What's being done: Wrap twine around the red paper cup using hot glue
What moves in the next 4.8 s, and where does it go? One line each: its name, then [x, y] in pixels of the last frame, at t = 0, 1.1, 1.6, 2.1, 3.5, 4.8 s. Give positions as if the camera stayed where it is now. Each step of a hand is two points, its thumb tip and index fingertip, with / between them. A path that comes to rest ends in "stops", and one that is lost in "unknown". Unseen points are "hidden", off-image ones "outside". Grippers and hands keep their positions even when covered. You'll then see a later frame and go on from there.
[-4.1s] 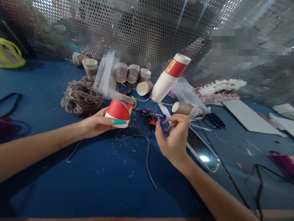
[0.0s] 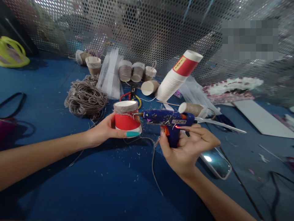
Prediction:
red paper cup wound with twine: [127, 118] [127, 115] [127, 126] [126, 127] [124, 124] [122, 118]
blue hot glue gun: [168, 121] [164, 115] [162, 120] stops
strand of grey twine: [145, 138] [145, 138] [143, 141] [142, 141] stops
left hand: [132, 135]/[134, 118] [126, 124]/[130, 120] [124, 123]/[127, 130] [123, 123]/[129, 128] [120, 115]/[128, 121] [114, 105]/[126, 117]
right hand: [161, 130]/[184, 128] [158, 120]/[177, 117] [155, 139]/[163, 135] [152, 148]/[153, 148] [150, 150]/[153, 153] [147, 150]/[146, 151]

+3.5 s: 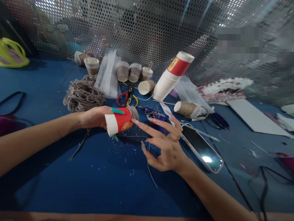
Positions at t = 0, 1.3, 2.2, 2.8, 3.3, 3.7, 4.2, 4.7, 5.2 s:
red paper cup wound with twine: [121, 120] [119, 115] [121, 117] [122, 117] [120, 113] [120, 115] [119, 113] [127, 116] [120, 114]
left hand: [117, 111]/[125, 118] [111, 103]/[123, 114] [114, 105]/[127, 118] [113, 105]/[126, 117] [110, 101]/[126, 115] [111, 102]/[127, 115] [111, 101]/[126, 118] [120, 125]/[131, 115] [124, 125]/[128, 112]
right hand: [146, 145]/[147, 147] [143, 144]/[142, 146] [142, 140]/[142, 142] [143, 142]/[144, 144] [143, 142]/[143, 144] [144, 145]/[144, 147] [145, 143]/[146, 146] [139, 154]/[142, 136] [141, 148]/[143, 148]

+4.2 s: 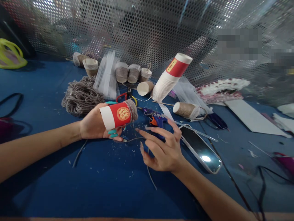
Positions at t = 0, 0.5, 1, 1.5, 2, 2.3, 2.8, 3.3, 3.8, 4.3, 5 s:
red paper cup wound with twine: [119, 115] [126, 118] [119, 115] [119, 115] [118, 119] [119, 114] [121, 121] stops
blue hot glue gun: [155, 117] [155, 117] [155, 117] [156, 118] [158, 116] [164, 111] [159, 119] stops
strand of grey twine: [135, 139] [139, 137] [136, 139] [141, 138] [141, 141] [138, 139] [141, 139] stops
left hand: [110, 102]/[125, 119] [119, 127]/[130, 116] [123, 127]/[127, 113] [123, 130]/[127, 101] [115, 130]/[130, 117] [112, 110]/[127, 114] [115, 122]/[129, 121] [116, 126]/[129, 123] [116, 122]/[130, 122] [113, 123]/[130, 122] [111, 123]/[127, 124]
right hand: [144, 145]/[146, 147] [139, 156]/[142, 138] [140, 149]/[142, 150] [147, 121]/[162, 127] [153, 121]/[160, 122] [153, 117]/[166, 118] [149, 128]/[163, 124] [149, 130]/[162, 127] [150, 130]/[163, 127] [152, 130]/[165, 129] [153, 129]/[165, 128]

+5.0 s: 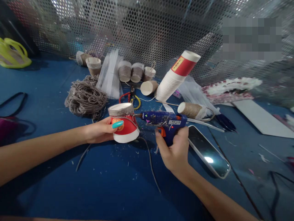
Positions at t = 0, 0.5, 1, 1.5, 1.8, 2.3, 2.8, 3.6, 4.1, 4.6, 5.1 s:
red paper cup wound with twine: [124, 123] [124, 123] [123, 123] [125, 122] [125, 115] [124, 113] [126, 113] [126, 120] stops
blue hot glue gun: [166, 122] [166, 122] [166, 120] [166, 114] [163, 117] [161, 118] stops
strand of grey twine: [146, 141] [146, 141] [146, 141] [146, 142] [144, 140] [144, 140] [143, 140] [136, 138] stops
left hand: [115, 124]/[130, 125] [115, 125]/[129, 126] [115, 126]/[129, 126] [118, 124]/[132, 119] [121, 119]/[130, 114] [117, 113]/[127, 113] [119, 116]/[126, 111] [124, 107]/[127, 117] stops
right hand: [158, 130]/[170, 129] [159, 129]/[171, 130] [159, 129]/[172, 131] [155, 120]/[166, 123] [155, 123]/[167, 122] [161, 122]/[173, 122] [163, 126]/[174, 121] [145, 146]/[149, 142] [146, 147]/[149, 144] [145, 148]/[147, 145] [145, 148]/[146, 148]

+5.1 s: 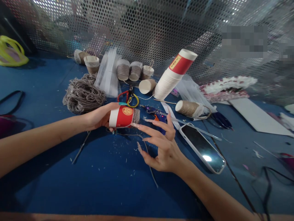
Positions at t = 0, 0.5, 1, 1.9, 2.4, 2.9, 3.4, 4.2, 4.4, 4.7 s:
strand of grey twine: [134, 135] [134, 135] [134, 135] [132, 135] [130, 135] [129, 135] [128, 135] [126, 135] stops

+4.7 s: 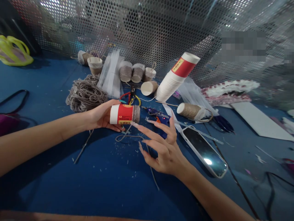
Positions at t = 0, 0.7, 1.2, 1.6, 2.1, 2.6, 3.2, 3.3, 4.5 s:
red paper cup wound with twine: [124, 115] [124, 114] [123, 114] [124, 114] [124, 114] [127, 123] [134, 131] [131, 135] [125, 111]
strand of grey twine: [126, 135] [131, 136] [134, 136] [133, 136] [134, 138] [137, 137] [134, 150] [133, 154] [146, 137]
left hand: [122, 103]/[127, 116] [122, 103]/[127, 117] [122, 103]/[124, 117] [123, 102]/[126, 116] [123, 102]/[125, 116] [125, 109]/[128, 129] [131, 133]/[135, 125] [127, 146]/[133, 128] [129, 125]/[126, 108]
right hand: [143, 145]/[143, 146] [143, 142]/[142, 144] [143, 145]/[142, 146] [142, 145]/[141, 141] [143, 148]/[142, 149] [142, 144]/[164, 119] [140, 143]/[145, 118] [141, 146]/[144, 119] [154, 121]/[161, 122]

